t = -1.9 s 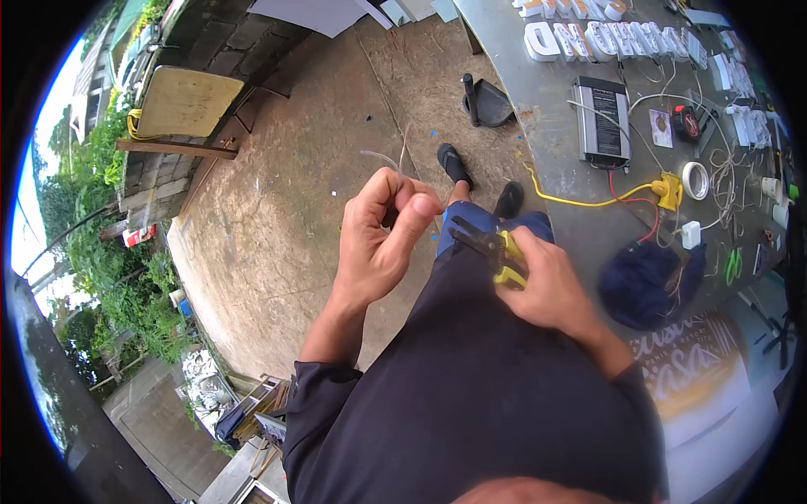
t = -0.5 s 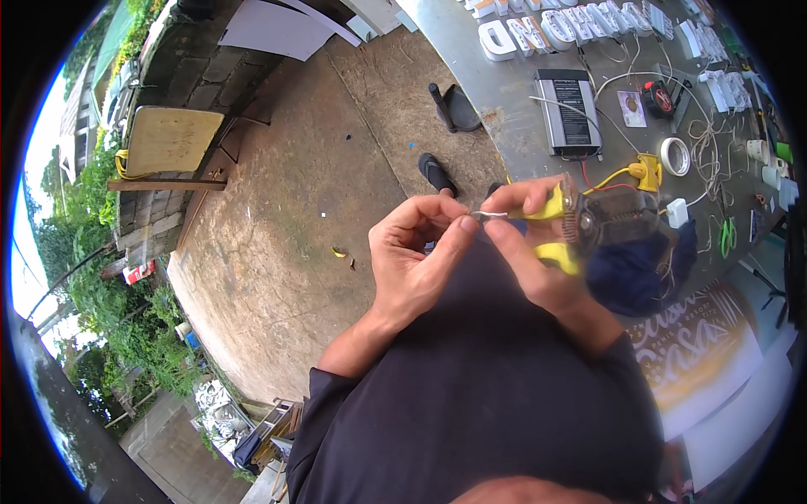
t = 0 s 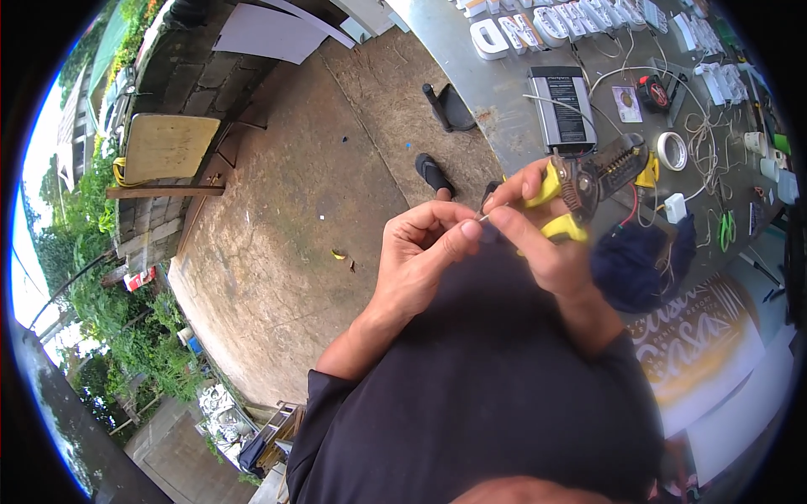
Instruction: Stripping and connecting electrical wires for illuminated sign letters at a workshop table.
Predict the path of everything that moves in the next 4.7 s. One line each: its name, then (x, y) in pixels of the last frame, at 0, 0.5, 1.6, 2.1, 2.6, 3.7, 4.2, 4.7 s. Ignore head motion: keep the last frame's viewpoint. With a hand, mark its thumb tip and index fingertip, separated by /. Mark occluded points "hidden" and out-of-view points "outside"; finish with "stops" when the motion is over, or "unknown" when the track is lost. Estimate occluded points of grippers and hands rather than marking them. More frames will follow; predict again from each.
yellow-handled wire stripper: (575, 192) (559, 182) (504, 245) (498, 244) (480, 249) stops
short thin two-strand wire: (480, 219) (475, 217) (431, 195) (440, 216) (442, 235) (457, 224) stops
left hand: (474, 222)/(475, 223) (468, 226)/(468, 224) (416, 201)/(422, 198) (427, 221)/(432, 216) (425, 241)/(426, 240) (441, 237)/(441, 233) (434, 235)/(435, 233) (433, 231)/(433, 233)
right hand: (496, 213)/(523, 188) (496, 216)/(512, 180) (485, 272)/(479, 218) (472, 266)/(482, 226) (470, 267)/(490, 223) (471, 280)/(477, 245) (470, 279)/(473, 239) (467, 271)/(474, 231)

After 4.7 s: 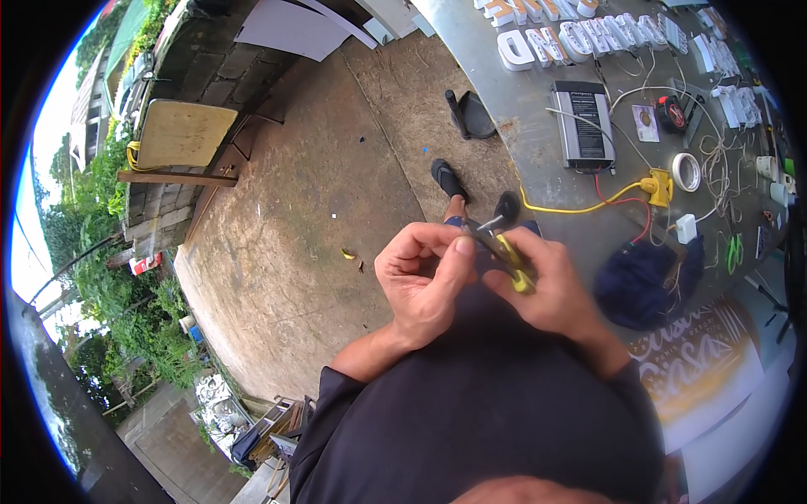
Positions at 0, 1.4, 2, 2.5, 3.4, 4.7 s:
yellow-handled wire stripper: (503, 256) (498, 271) (481, 308) (502, 290) (499, 244) hidden
short thin two-strand wire: (480, 228) (471, 268) (445, 306) (422, 305) (374, 162) (579, 233)
left hand: (459, 238)/(458, 240) (453, 272)/(460, 288) (444, 312)/(423, 324) (422, 315)/(405, 329) (423, 195)/(384, 206) (571, 241)/(558, 250)
right hand: (487, 279)/(495, 240) (504, 276)/(513, 258) (487, 316)/(490, 294) (502, 292)/(507, 278) (510, 271)/(525, 244) (603, 266)/(618, 266)

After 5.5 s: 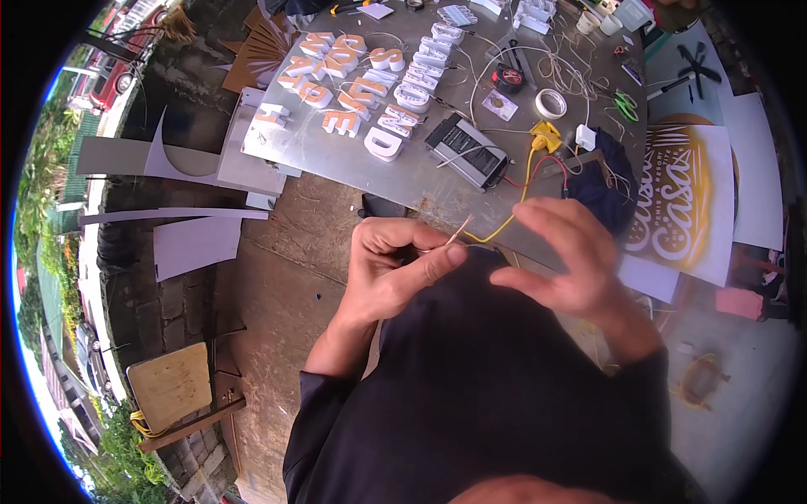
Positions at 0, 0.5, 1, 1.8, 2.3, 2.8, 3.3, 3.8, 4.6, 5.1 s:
short thin two-strand wire: (450, 242) (447, 255) (455, 239) (535, 206) (581, 216) (581, 197) (567, 214) (576, 219) (585, 198) (575, 211)
left hand: (461, 254)/(459, 250) (442, 257)/(444, 245) (459, 254)/(456, 252) (544, 220)/(541, 212) (567, 215)/(576, 205) (582, 211)/(582, 205) (557, 219)/(562, 209) (564, 230)/(564, 231) (577, 211)/(575, 210) (565, 206)/(574, 201)
right hand: (507, 251)/(510, 218) (470, 256)/(471, 247) (497, 257)/(485, 255) (586, 224)/(611, 192) (592, 214)/(590, 215) (601, 208)/(603, 197) (578, 215)/(566, 224) (592, 242)/(599, 227) (606, 219)/(618, 208) (587, 208)/(580, 220)

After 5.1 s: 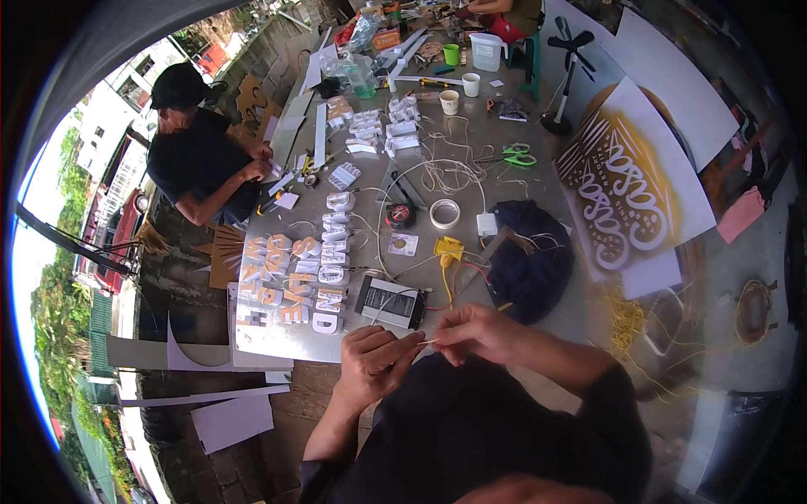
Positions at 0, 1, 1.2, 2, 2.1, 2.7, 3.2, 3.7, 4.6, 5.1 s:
short thin two-strand wire: (426, 341) (414, 319) (404, 308) (437, 335) (432, 325) (431, 329) (444, 335) (432, 323) (426, 324) (437, 330)
left hand: (417, 342)/(418, 336) (418, 325)/(418, 324) (409, 319)/(408, 321) (423, 338)/(427, 329) (424, 335)/(424, 327) (431, 342)/(432, 340) (425, 335)/(428, 327) (427, 336)/(428, 333) (427, 333)/(424, 331) (423, 334)/(421, 322)
right hand: (435, 334)/(439, 343) (451, 303)/(444, 314) (457, 321)/(456, 289) (443, 324)/(449, 337) (447, 330)/(451, 339) (455, 340)/(443, 332) (447, 327)/(444, 333) (455, 335)/(440, 328) (459, 337)/(458, 316) (441, 313)/(445, 325)

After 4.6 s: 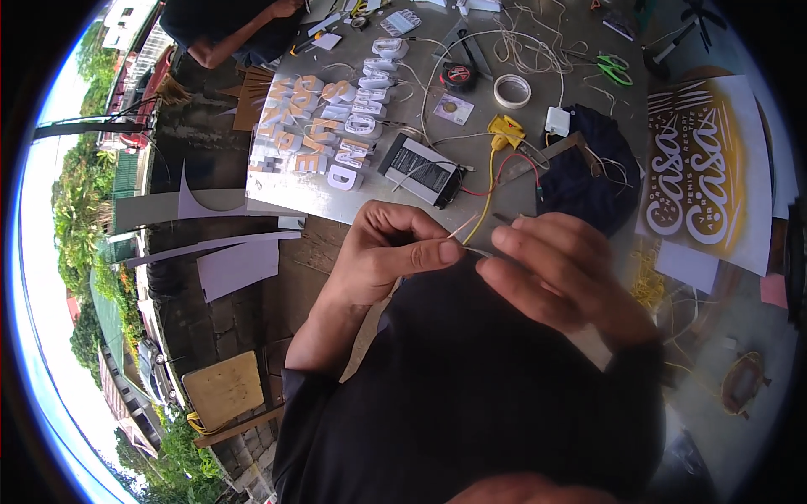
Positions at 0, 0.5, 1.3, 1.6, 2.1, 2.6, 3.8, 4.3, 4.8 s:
short thin two-strand wire: (454, 234) (466, 244) (448, 239) (451, 241) (463, 243) (454, 240) (429, 202) (446, 231) (470, 235)
left hand: (451, 248)/(449, 242) (446, 241)/(448, 227) (449, 253)/(446, 250) (441, 250)/(444, 231) (438, 250)/(448, 236) (455, 255)/(456, 248) (429, 217)/(429, 213) (451, 246)/(450, 239) (441, 236)/(447, 222)
right hand: (491, 266)/(501, 246) (478, 223)/(478, 239) (482, 239)/(473, 236) (467, 241)/(469, 232) (469, 223)/(467, 240) (489, 249)/(473, 237) (487, 223)/(502, 195) (474, 238)/(472, 223) (477, 218)/(475, 241)

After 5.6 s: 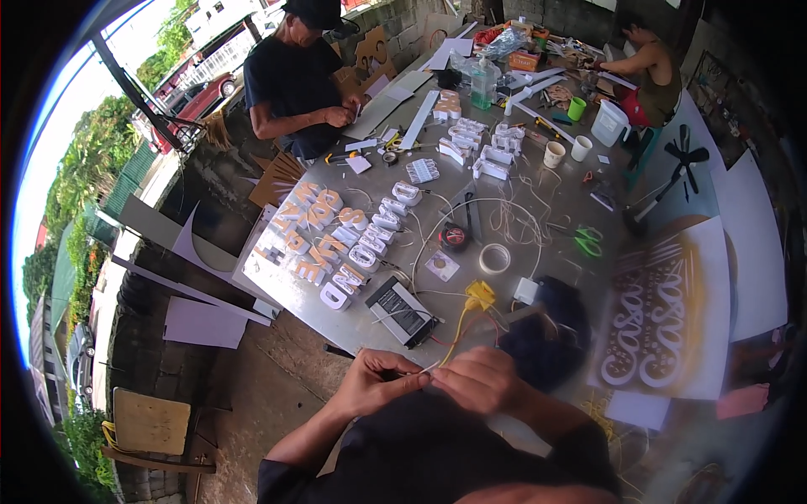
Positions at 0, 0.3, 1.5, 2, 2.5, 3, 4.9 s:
short thin two-strand wire: (426, 369) (433, 370) (427, 363) (435, 365) (433, 364) (446, 381) (374, 336)
left hand: (425, 380)/(426, 377) (419, 375)/(426, 369) (425, 374)/(425, 373) (429, 373)/(428, 364) (428, 376)/(427, 375) (430, 377)/(440, 375) (373, 344)/(376, 343)
right hand: (441, 379)/(437, 372) (441, 369)/(441, 370) (442, 376)/(440, 368) (443, 365)/(437, 369) (452, 382)/(446, 371) (452, 376)/(446, 380) (373, 361)/(367, 340)

